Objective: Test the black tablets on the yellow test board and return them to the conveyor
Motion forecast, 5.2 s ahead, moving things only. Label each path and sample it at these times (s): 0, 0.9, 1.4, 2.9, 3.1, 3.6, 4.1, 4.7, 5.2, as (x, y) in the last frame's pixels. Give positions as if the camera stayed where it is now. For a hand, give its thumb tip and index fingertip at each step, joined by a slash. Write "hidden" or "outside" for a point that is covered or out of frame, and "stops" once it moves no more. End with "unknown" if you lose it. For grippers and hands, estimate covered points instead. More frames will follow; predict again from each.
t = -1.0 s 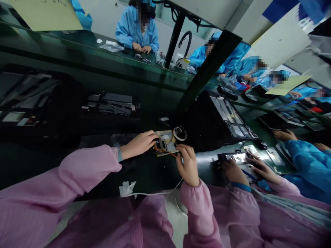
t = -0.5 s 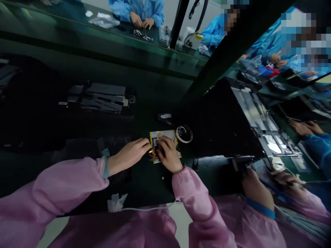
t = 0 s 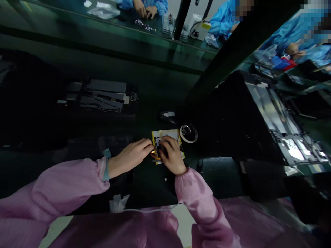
yellow test board with orange ribbon cable: (166, 145) (166, 145) (166, 145) (169, 153) (168, 153) (167, 145) (168, 143) stops
left hand: (145, 150)/(152, 151) (145, 150)/(152, 151) (147, 150)/(151, 151) (157, 167)/(163, 166) (155, 164)/(161, 163) (149, 153)/(152, 151) (149, 157)/(152, 158) stops
right hand: (162, 150)/(157, 143) (161, 152)/(155, 148) (158, 154)/(154, 150) (180, 170)/(175, 171) (166, 156)/(161, 156) (158, 151)/(158, 145) (155, 155)/(154, 158) (157, 156)/(155, 159) (155, 159)/(155, 160)

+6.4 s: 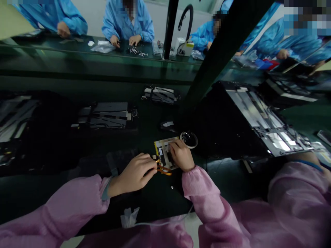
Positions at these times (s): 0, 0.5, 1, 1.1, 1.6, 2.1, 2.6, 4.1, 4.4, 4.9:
black tablet: (106, 167) (106, 167) (106, 167) (106, 167) (106, 167) (108, 172) (99, 176) (113, 168) (114, 166) (112, 167)
left hand: (156, 169)/(154, 173) (159, 168)/(158, 166) (159, 170)/(158, 167) (159, 170)/(158, 167) (145, 175)/(152, 157) (61, 180)/(62, 168) (47, 183)/(59, 169) (67, 153)/(87, 149) (69, 153)/(88, 148) (66, 156)/(81, 154)
right hand: (171, 145)/(167, 144) (171, 145)/(169, 141) (172, 146)/(169, 142) (172, 146)/(168, 142) (173, 146)/(168, 143) (180, 154)/(173, 147) (110, 183)/(108, 170) (70, 148)/(73, 147) (68, 147)/(70, 144) (95, 201)/(86, 207)

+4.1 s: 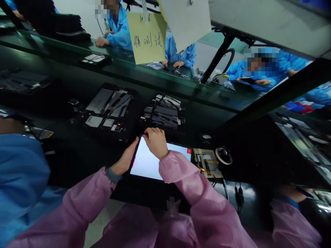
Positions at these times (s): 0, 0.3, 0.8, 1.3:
right hand: (144, 135)/(145, 135) (143, 134)/(143, 132) (173, 179)/(165, 181) (249, 216)/(251, 221)

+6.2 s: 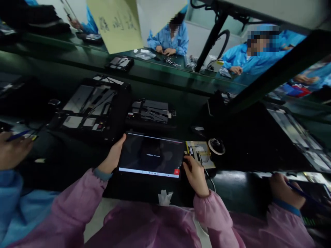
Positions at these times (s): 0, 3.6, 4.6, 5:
white cable: (214, 187) (195, 197) (190, 196) (202, 187)
right hand: (186, 162)/(183, 159) (186, 160)/(183, 159) (184, 159)/(184, 159) (185, 159)/(185, 150)

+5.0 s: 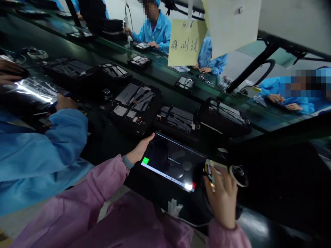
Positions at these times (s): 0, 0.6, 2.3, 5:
black tablet: (173, 161) (173, 162) (165, 164) hidden
left hand: (155, 135)/(161, 141) (155, 135)/(162, 140) (153, 140)/(150, 137) unknown
right hand: (205, 177)/(207, 168) (174, 186)/(173, 175) (222, 147)/(215, 141) (235, 238)/(231, 227)

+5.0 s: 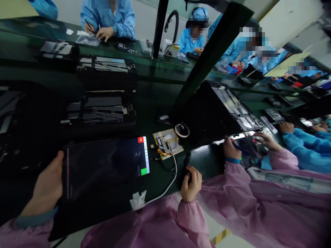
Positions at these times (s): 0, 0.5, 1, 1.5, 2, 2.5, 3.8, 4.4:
yellow test board with orange ribbon cable: (168, 143) (166, 144) (166, 143) (169, 143) (169, 143) (169, 143) (169, 145) (165, 133)
white cable: (171, 183) (171, 183) (171, 183) (171, 186) (172, 181) (175, 182) (169, 191) hidden
right hand: (189, 174)/(186, 169) (169, 139)/(165, 136) (168, 138)/(164, 135) (178, 169)/(173, 166) (176, 166)/(173, 166) (176, 164)/(173, 166) (167, 146)/(165, 145) unknown

